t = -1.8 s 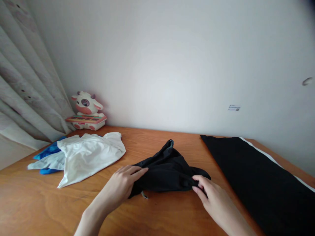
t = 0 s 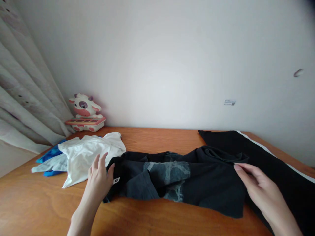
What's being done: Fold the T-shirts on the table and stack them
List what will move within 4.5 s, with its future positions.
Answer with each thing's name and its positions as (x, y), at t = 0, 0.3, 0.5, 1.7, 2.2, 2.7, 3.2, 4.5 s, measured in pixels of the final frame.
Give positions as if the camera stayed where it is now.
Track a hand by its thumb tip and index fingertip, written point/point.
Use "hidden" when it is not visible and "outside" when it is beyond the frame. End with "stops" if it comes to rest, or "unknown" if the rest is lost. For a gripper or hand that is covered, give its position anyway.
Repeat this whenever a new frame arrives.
black T-shirt with gray print: (172, 178) (171, 184) (169, 185) (174, 192) (174, 191) (173, 188) (176, 190) (189, 180)
left hand: (112, 163)/(109, 154) (147, 200)/(147, 175) (143, 203)/(152, 183) (123, 210)/(140, 208) (112, 176)/(113, 166) (121, 170)/(122, 169) (135, 181)/(131, 174) (160, 171)/(163, 165)
right hand: (236, 166)/(235, 166) (212, 180)/(213, 168) (197, 194)/(196, 183) (157, 168)/(157, 157) (164, 165)/(166, 162) (195, 167)/(206, 171) (175, 163)/(181, 160) (202, 148)/(195, 148)

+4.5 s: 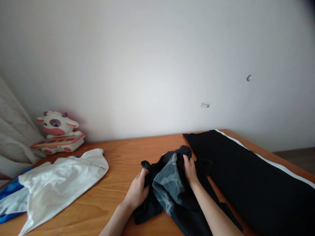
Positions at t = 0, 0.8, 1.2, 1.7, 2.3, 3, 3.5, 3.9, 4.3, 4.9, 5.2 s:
black T-shirt with gray print: (175, 189) (175, 191) (173, 185) (172, 185) (172, 184) (156, 179) (153, 182) (152, 180) (153, 191) (151, 189) (151, 167)
left hand: (146, 185)/(148, 178) (147, 185)/(149, 178) (146, 180)/(144, 173) (146, 177)/(143, 173) (146, 175)/(142, 171) (115, 163)/(112, 160) (113, 164)/(115, 158) (107, 166)/(110, 162) (126, 168)/(128, 165) (125, 174)/(133, 163) (125, 138)/(121, 133)
right hand: (184, 152)/(179, 153) (184, 153)/(180, 153) (184, 154)/(180, 155) (184, 155)/(181, 156) (183, 154)/(179, 157) (179, 157)/(178, 153) (180, 162)/(180, 160) (185, 163)/(190, 159) (181, 167)/(178, 165) unknown

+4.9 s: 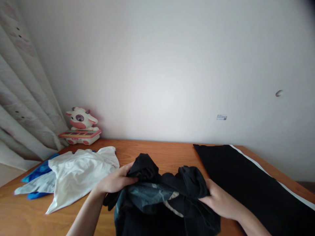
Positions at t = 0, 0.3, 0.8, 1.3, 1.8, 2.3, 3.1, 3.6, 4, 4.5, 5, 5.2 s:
black T-shirt with gray print: (161, 200) (161, 175) (161, 179) (161, 181) (165, 184) (164, 187) (163, 189) (163, 190) (163, 191) (161, 190) (162, 187) (161, 175)
left hand: (138, 179)/(145, 169) (140, 143)/(136, 137) (143, 173)/(138, 175) (147, 182)/(144, 190) (154, 199)/(146, 204) (143, 173)/(135, 182) (130, 167)/(132, 169) (135, 167)/(137, 167) (134, 164)/(130, 158) (130, 169)/(129, 172) (130, 168)/(131, 160) (127, 162)/(122, 156)

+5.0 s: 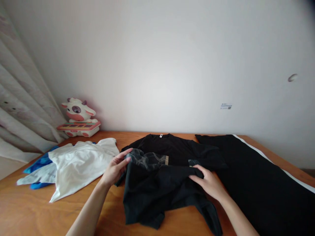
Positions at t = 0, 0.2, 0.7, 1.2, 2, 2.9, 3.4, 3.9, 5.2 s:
black T-shirt with gray print: (163, 176) (163, 165) (163, 163) (163, 161) (165, 169) (164, 181) (161, 183) (163, 183) (165, 180)
left hand: (131, 158)/(132, 150) (127, 153)/(122, 147) (147, 191)/(151, 172) (133, 151)/(136, 154) (128, 164)/(130, 169) (120, 162)/(112, 165) (118, 156)/(116, 154) (144, 171)/(144, 162) (97, 167)/(90, 167)
right hand: (190, 174)/(191, 170) (198, 164)/(202, 162) (187, 182)/(185, 177) (211, 156)/(198, 158) (211, 164)/(203, 169) (191, 173)/(193, 187) (189, 181)/(188, 180) (193, 172)/(193, 169) (174, 186)/(188, 198)

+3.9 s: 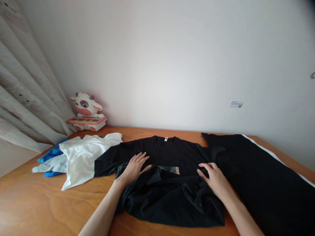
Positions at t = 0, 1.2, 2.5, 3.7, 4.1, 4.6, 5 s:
left hand: (149, 166)/(149, 158) (104, 160)/(98, 160) (143, 174)/(143, 156) (150, 151)/(146, 146) (146, 148)/(146, 145) (155, 167)/(149, 153) (155, 158)/(151, 152)
right hand: (199, 169)/(199, 167) (181, 182)/(194, 195) (152, 149)/(154, 145) (159, 154)/(158, 153) (160, 156)/(158, 154) (163, 158)/(162, 157) (163, 157)/(163, 156)

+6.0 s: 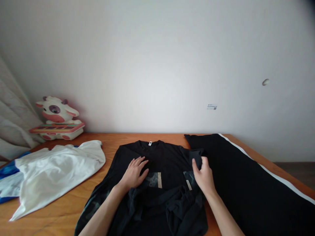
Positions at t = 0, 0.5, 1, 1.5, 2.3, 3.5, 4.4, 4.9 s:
black T-shirt with gray print: (150, 185) (150, 185) (149, 185) (148, 184) (147, 187) (149, 184) (156, 168) (155, 166)
left hand: (146, 170)/(148, 161) (151, 167)/(152, 158) (150, 159)/(148, 157) (149, 161)/(149, 161) (139, 166)/(136, 158) (118, 153)/(118, 154) (137, 146)/(136, 148) (141, 177)/(141, 169)
right hand: (192, 162)/(193, 160) (171, 184)/(168, 181) (167, 182)/(169, 190) (170, 156)/(172, 150) (157, 169)/(160, 158) (180, 152)/(181, 153) (176, 144)/(178, 144) (171, 167)/(174, 163)

